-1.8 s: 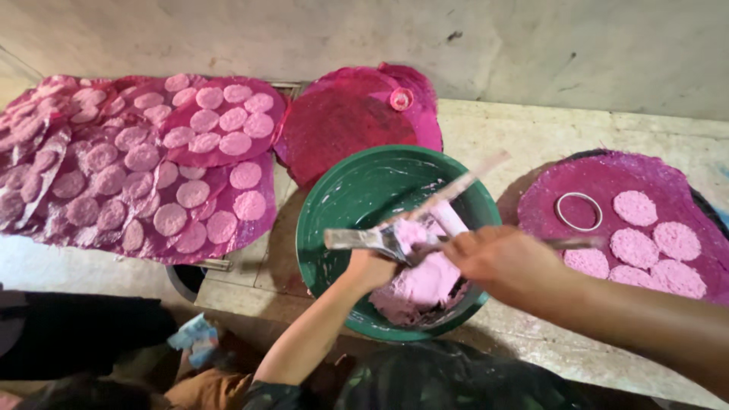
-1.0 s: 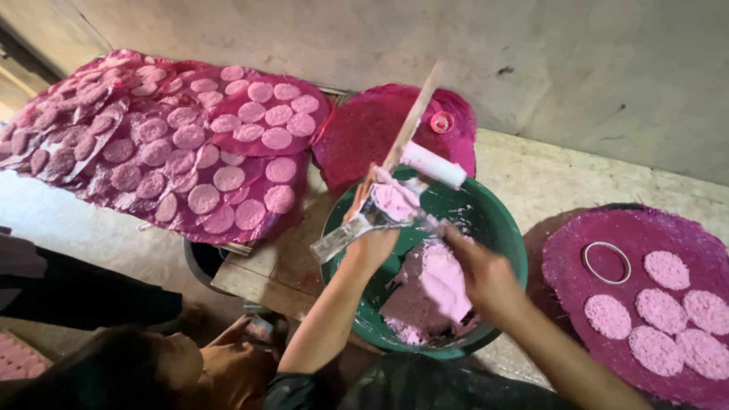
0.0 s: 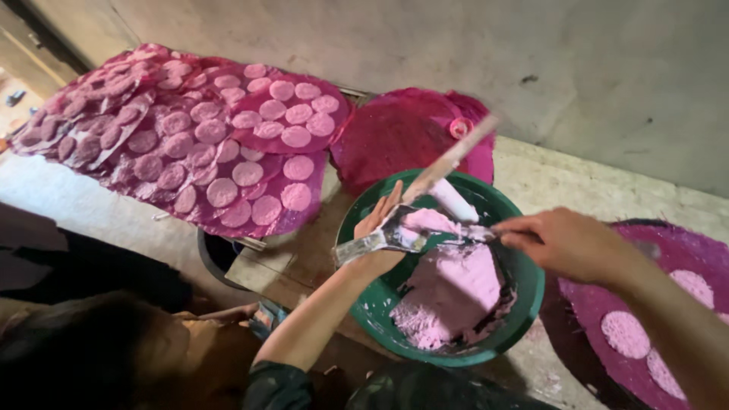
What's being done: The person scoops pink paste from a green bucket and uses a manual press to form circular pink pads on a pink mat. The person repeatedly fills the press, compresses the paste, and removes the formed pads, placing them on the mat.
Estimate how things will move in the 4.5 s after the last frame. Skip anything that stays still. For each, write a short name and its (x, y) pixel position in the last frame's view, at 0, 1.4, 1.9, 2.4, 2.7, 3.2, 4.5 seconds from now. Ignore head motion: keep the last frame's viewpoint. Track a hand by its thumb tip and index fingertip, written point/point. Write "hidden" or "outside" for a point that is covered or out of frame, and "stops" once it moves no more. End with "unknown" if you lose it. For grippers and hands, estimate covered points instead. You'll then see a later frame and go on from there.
wooden hand press with brass barrel: (412, 219) (409, 208) (403, 202) (565, 328) (653, 387) outside outside
paste-covered knife: (490, 235) (452, 257) (458, 268) (482, 333) stops
white ring mold: (636, 285) (636, 285) (636, 285) (636, 285) (636, 285) hidden (652, 355)
left hand: (415, 228)/(404, 196) (418, 233)/(406, 198) (408, 213)/(401, 196) (494, 356)/(508, 356) (594, 402)/(607, 371) outside (635, 384)/(642, 374)
right hand: (500, 244)/(494, 235) (467, 282)/(461, 253) (493, 314)/(487, 284) (711, 312)/(619, 245) outside outside outside

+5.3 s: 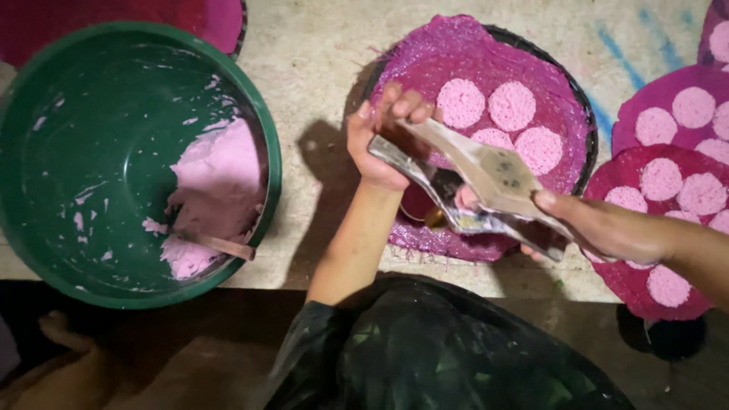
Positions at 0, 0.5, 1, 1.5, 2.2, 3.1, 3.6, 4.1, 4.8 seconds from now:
wooden hand press with brass barrel: (478, 191) (448, 180) (436, 166) (451, 160) (538, 151) (609, 167) (480, 155) (437, 135) (438, 131)
white ring mold: (421, 203) (421, 203) (421, 203) (421, 203) (425, 198) (426, 147) (429, 154) stops
left hand: (361, 104)/(389, 106) (337, 115)/(353, 115) (325, 84)/(345, 93) (346, 81)/(365, 88) (418, 217)/(413, 152) (428, 173)/(417, 109) (398, 70)/(421, 55) (341, 74)/(355, 89) (352, 62)/(362, 80)
right hand: (540, 195)/(520, 217) (487, 191)/(508, 233) (475, 185)/(476, 199) (491, 178)/(493, 209) (597, 216)/(533, 191) (665, 237)/(584, 186) (524, 160)/(506, 205) (476, 144)/(480, 172) (473, 140)/(473, 153)

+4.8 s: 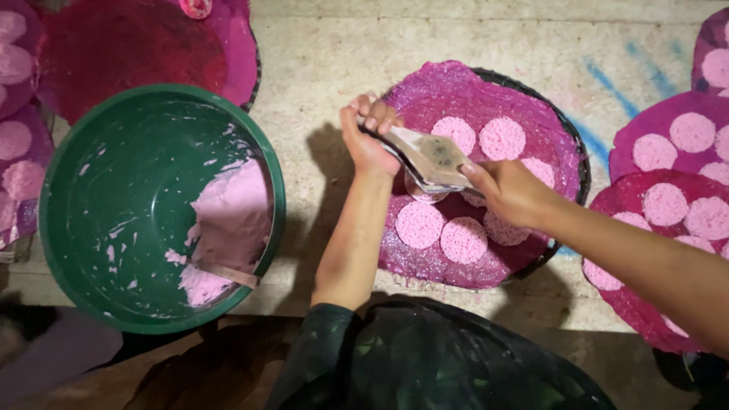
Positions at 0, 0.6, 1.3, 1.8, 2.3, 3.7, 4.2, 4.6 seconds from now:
wooden hand press with brass barrel: (433, 159) (442, 142) (493, 123) (552, 159) (580, 171) (355, 280) (120, 185) (7, 174)
paste-covered knife: (227, 273) (227, 273) (227, 273) (227, 273) (227, 273) (227, 273) (227, 273) (192, 255)
white ring mold: (427, 181) (427, 181) (427, 181) (420, 183) (406, 145) (388, 139) stops
left hand: (354, 102)/(363, 116) (363, 89)/(371, 105) (402, 178)/(407, 158) (432, 205)/(409, 151) (419, 171)/(390, 115) (292, 281)/(320, 248) (165, 233)/(176, 227) (68, 208)/(58, 204)
right hand: (465, 166)/(468, 178) (474, 150)/(482, 164) (524, 153)/(499, 173) (580, 211)/(535, 203) (604, 229)/(555, 214) (518, 385)/(505, 333) (280, 213)/(254, 188) (219, 264)/(217, 248)

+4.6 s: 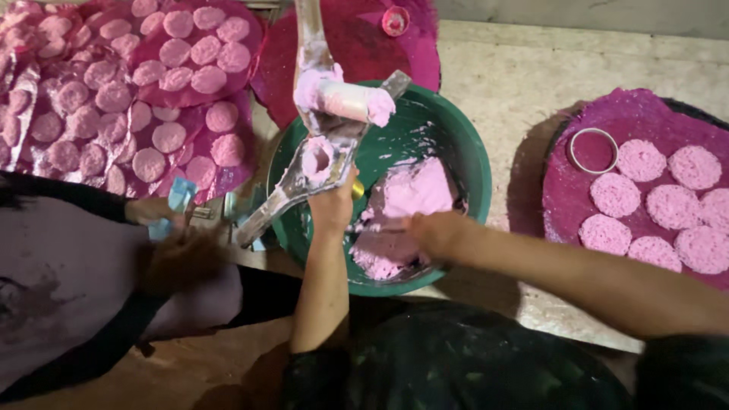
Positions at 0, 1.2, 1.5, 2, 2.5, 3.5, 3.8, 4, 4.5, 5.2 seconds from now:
wooden hand press with brass barrel: (325, 131) (418, 195) (414, 195) (419, 194) (407, 187) (375, 154) (365, 157) (364, 153) (386, 154) (585, 295)
paste-covered knife: (393, 225) (519, 188) (553, 208) (562, 211) (550, 213) (433, 176) (438, 166) (425, 191) (417, 245) (417, 245)
left hand: (352, 164)/(347, 159) (429, 210)/(414, 152) (429, 205)/(423, 164) (442, 205)/(430, 150) (417, 191)/(403, 144) (393, 168)/(367, 134) (388, 160)/(367, 134) (380, 156)/(360, 132) (396, 207)/(403, 191) (590, 322)/(603, 301)
right hand: (421, 236)/(416, 223) (542, 199)/(517, 179) (526, 239)/(495, 216) (539, 234)/(513, 214) (531, 232)/(509, 214) (468, 212)/(443, 172) (480, 212)/(466, 181) (459, 224)/(445, 193) (477, 212)/(475, 153) (631, 327)/(649, 283)

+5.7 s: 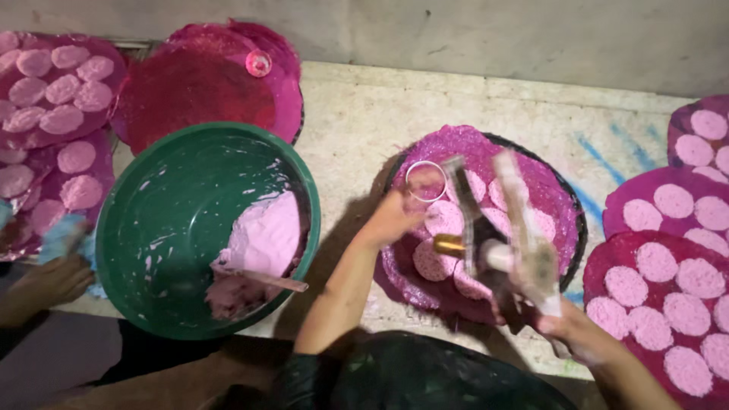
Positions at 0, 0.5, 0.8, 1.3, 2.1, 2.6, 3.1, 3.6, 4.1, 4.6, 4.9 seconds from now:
wooden hand press with brass barrel: (501, 253) (512, 229) (467, 234) (450, 220) (438, 210) (445, 218) (431, 212) (511, 217) (533, 232) (554, 234) (559, 236)
white ring mold: (425, 181) (425, 181) (425, 181) (425, 181) (425, 181) (425, 181) (425, 181) (425, 181) (417, 242) stops
left hand: (431, 221)/(428, 177) (382, 236)/(374, 218) (373, 202)/(375, 173) (359, 165)/(380, 160) (358, 154)/(373, 161) (365, 169)/(379, 169) (353, 156)/(376, 158) (418, 272)/(399, 254) (410, 267)/(404, 259) (405, 225)/(407, 223) (406, 226)/(407, 223)
right hand: (543, 320)/(510, 281) (567, 287)/(511, 261) (532, 264)/(482, 281) (496, 222)/(497, 263) (476, 226)/(478, 237) (484, 231)/(490, 256) (468, 228)/(460, 227) (550, 269)/(503, 245) (565, 287)/(524, 256) (581, 287)/(536, 253) (584, 295)/(543, 255)

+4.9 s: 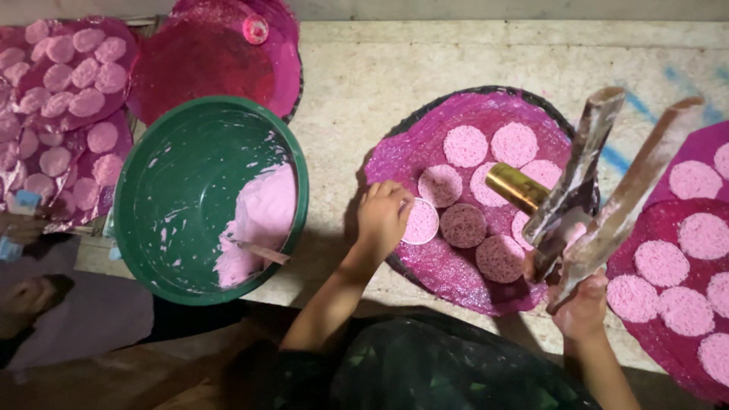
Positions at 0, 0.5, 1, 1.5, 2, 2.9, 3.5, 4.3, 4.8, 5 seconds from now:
wooden hand press with brass barrel: (575, 219) (566, 221) (569, 224) (564, 213) (348, 87) (351, 123) stops
white ring mold: (415, 221) (412, 222) (414, 223) (410, 211) (361, 256) (372, 270) stops
round pink mat with pads: (476, 203) (476, 203) (476, 203) (476, 203) (476, 203) (513, 217) (519, 225) (545, 228) outside outside
left hand: (409, 205)/(410, 201) (397, 224)/(412, 201) (417, 242)/(406, 190) (416, 241)/(389, 186) (373, 278)/(340, 229) (434, 204)/(437, 179) (428, 191)/(421, 185) (439, 200)/(446, 186) (623, 132)/(649, 100) (712, 110)/outside
right hand: (599, 287)/(559, 238) (591, 286)/(548, 242) (596, 288)/(550, 244) (593, 270)/(540, 232) (358, 126)/(384, 112) (625, 225)/(637, 220) (618, 210)/(622, 205) (615, 209)/(613, 200) outside outside

